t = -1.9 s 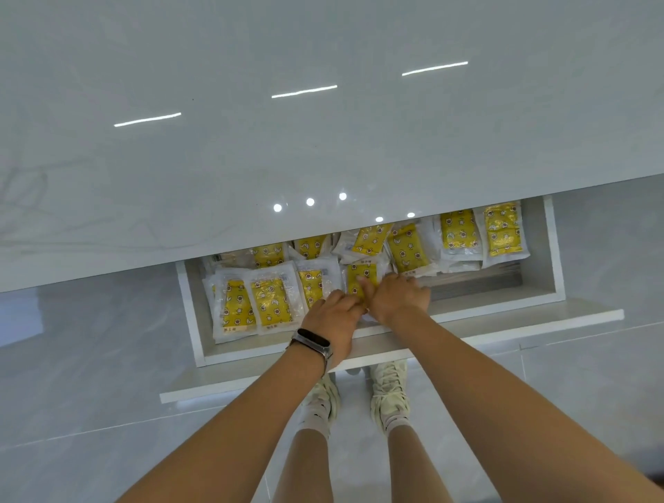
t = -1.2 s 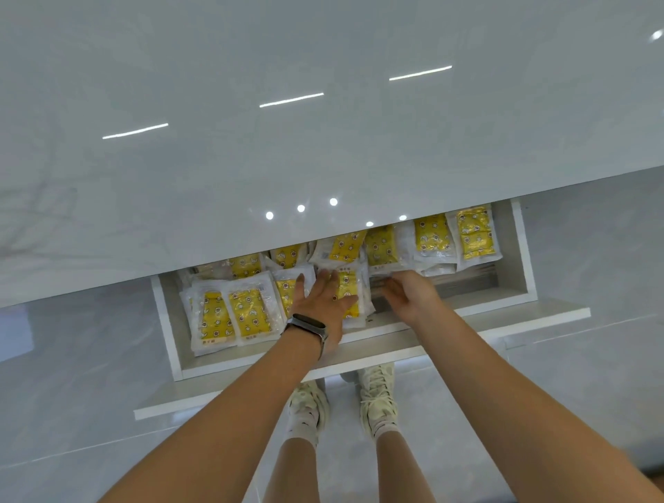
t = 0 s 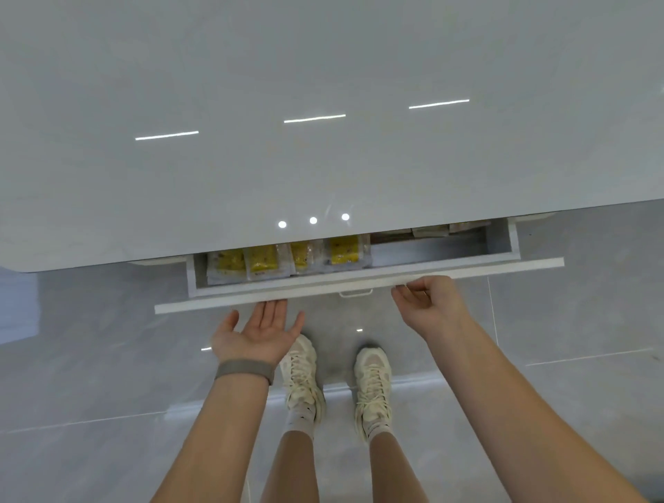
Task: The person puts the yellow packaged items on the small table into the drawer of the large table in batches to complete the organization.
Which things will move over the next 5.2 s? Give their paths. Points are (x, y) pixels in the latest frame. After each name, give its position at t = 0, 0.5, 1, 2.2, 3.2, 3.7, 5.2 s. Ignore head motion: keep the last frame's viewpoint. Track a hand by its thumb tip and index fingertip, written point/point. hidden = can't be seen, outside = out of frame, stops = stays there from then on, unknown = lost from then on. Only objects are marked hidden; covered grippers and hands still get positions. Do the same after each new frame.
white drawer: (355, 268) (345, 241) (339, 246) hidden hidden hidden hidden
left hand: (243, 308)/(273, 299) (232, 239)/(269, 233) (228, 281)/(227, 262) unknown
right hand: (403, 288)/(404, 280) (365, 244)/(367, 230) (351, 282)/(343, 266) unknown

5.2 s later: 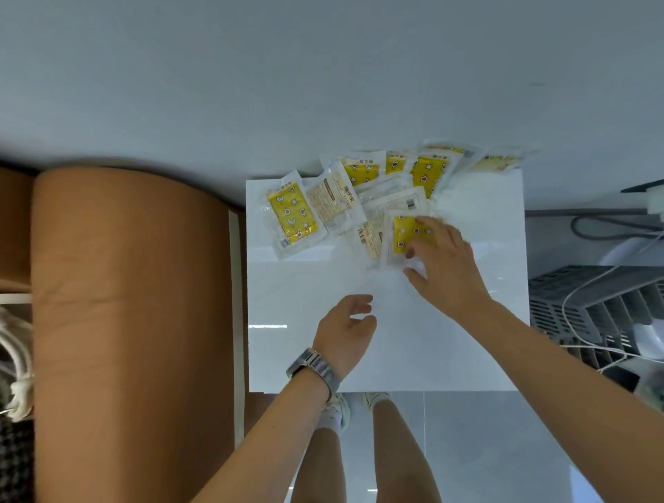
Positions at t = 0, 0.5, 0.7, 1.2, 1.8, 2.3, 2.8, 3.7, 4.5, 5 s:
yellow and white packet: (413, 236) (408, 252) (370, 283) (337, 307) (331, 305) (304, 306) (226, 305) (196, 327) hidden hidden
yellow and white packet: (386, 213) (386, 213) (386, 213) (396, 227) (339, 289) (291, 286) (205, 288) (166, 313) hidden hidden
yellow and white packet: hidden hidden hidden hidden (395, 232) (398, 234) (293, 233) (251, 243) hidden hidden
yellow and white packet: (292, 214) (292, 214) (292, 214) (292, 214) (292, 214) (292, 214) (292, 214) (250, 224) hidden hidden
left hand: (369, 315)/(374, 295) (399, 279)/(379, 274) (373, 278)/(369, 272) (331, 295)/(342, 281) (342, 286)/(345, 286) (295, 284)/(297, 280) (211, 288)/(211, 280) (185, 310)/(189, 298) unknown
right hand: (410, 272)/(412, 257) (413, 257)/(415, 256) (407, 259)/(402, 264) (394, 245)/(409, 210) (379, 268)/(371, 282) (387, 260)/(410, 222) (278, 240)/(297, 234) (258, 247)/(249, 224) unknown

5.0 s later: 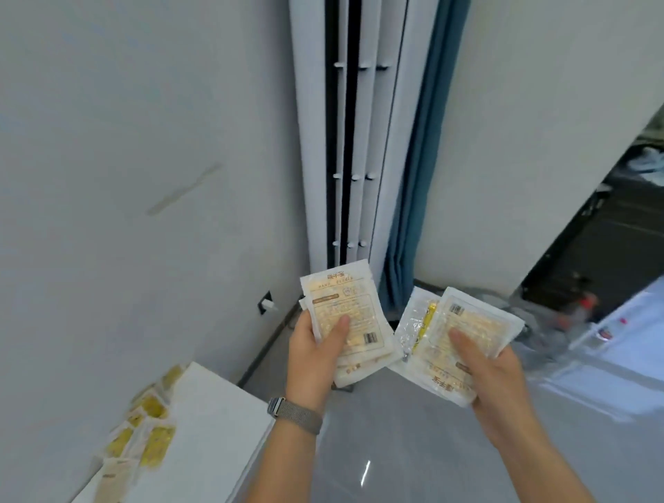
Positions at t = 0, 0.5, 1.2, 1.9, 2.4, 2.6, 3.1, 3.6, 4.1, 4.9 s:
yellow and white packet: (358, 358) (601, 418) hidden hidden hidden hidden hidden hidden hidden hidden
yellow and white packet: (347, 311) (611, 363) hidden hidden hidden hidden hidden hidden hidden hidden
yellow and white packet: (464, 344) outside hidden hidden hidden hidden hidden hidden hidden hidden
yellow and white packet: (420, 330) outside hidden hidden hidden hidden hidden hidden hidden hidden
left hand: (347, 319)/(340, 304) (611, 371)/(609, 353) unknown
right hand: (451, 332)/(448, 319) outside unknown

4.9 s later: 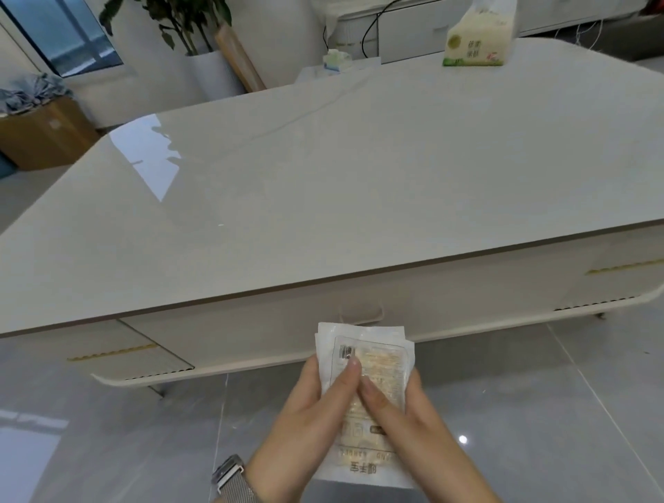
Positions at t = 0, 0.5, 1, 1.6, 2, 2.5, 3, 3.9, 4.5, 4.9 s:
white drawer: (363, 311) (363, 311) (378, 315) (374, 362) (376, 389) stops
yellow and white packet: (367, 404) (308, 382) (227, 369) (219, 377) (261, 371) (461, 385) (459, 397) (437, 398) stops
yellow and white packet: hidden hidden hidden (321, 351) (321, 351) (321, 351) (321, 351) (348, 339) (353, 342) (351, 345)
left hand: (361, 364)/(366, 347) (308, 358)/(314, 351) (216, 338)/(240, 338) (205, 351)/(224, 339) (250, 344)/(262, 327) (265, 345)/(275, 325) (239, 361)/(264, 327) (225, 368)/(253, 334) (235, 372)/(265, 347) (274, 388)/(288, 382)
right hand: (357, 387)/(361, 348) (367, 347)/(357, 316) (354, 374)/(359, 373) (380, 353)/(418, 396) (333, 367)/(342, 368) (421, 363)/(437, 376) (429, 379)/(449, 392) (367, 321)/(379, 301) (348, 323)/(343, 315) outside

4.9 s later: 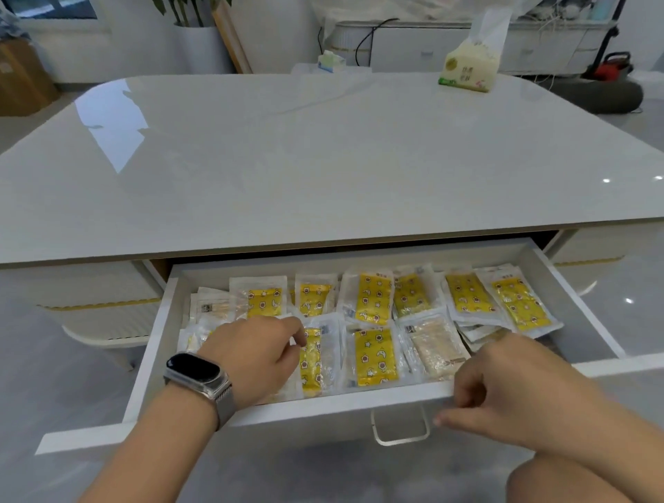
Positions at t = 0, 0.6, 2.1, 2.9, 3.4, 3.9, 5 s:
white drawer: (379, 347) (380, 318) (365, 299) hidden hidden hidden hidden
left hand: (303, 331)/(311, 329) (326, 336)/(306, 355) (305, 346)/(311, 325) unknown
right hand: (427, 424)/(483, 424) (367, 368)/(390, 351) (391, 329)/(379, 306) unknown

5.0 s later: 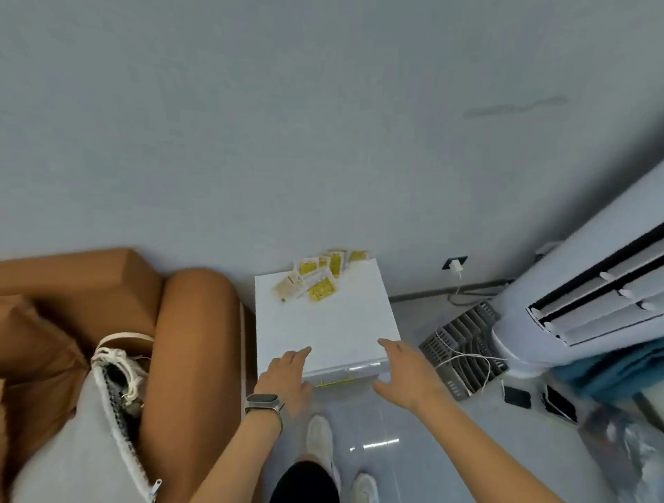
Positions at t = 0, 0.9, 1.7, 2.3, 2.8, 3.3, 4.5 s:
yellow and white packet: (288, 287) (292, 279) (302, 326) (299, 323) (299, 313) (274, 305) (250, 309)
yellow and white packet: (321, 289) (321, 289) (319, 289) (320, 303) (319, 300) (284, 327) (265, 330)
yellow and white packet: hidden (315, 280) (315, 280) (312, 289) (313, 277) (291, 310) (272, 312)
left hand: (312, 375)/(311, 341) (300, 290)/(286, 271) (300, 312)/(293, 314) (295, 319)/(302, 309) (289, 298)/(299, 299) (278, 300)/(279, 306) (258, 304)/(258, 306)
right hand: (371, 376)/(380, 334) (342, 309)/(343, 295) (322, 286)/(317, 269) (330, 305)/(321, 291) (318, 286)/(317, 287) (310, 291)/(303, 271) (294, 281)/(308, 288)

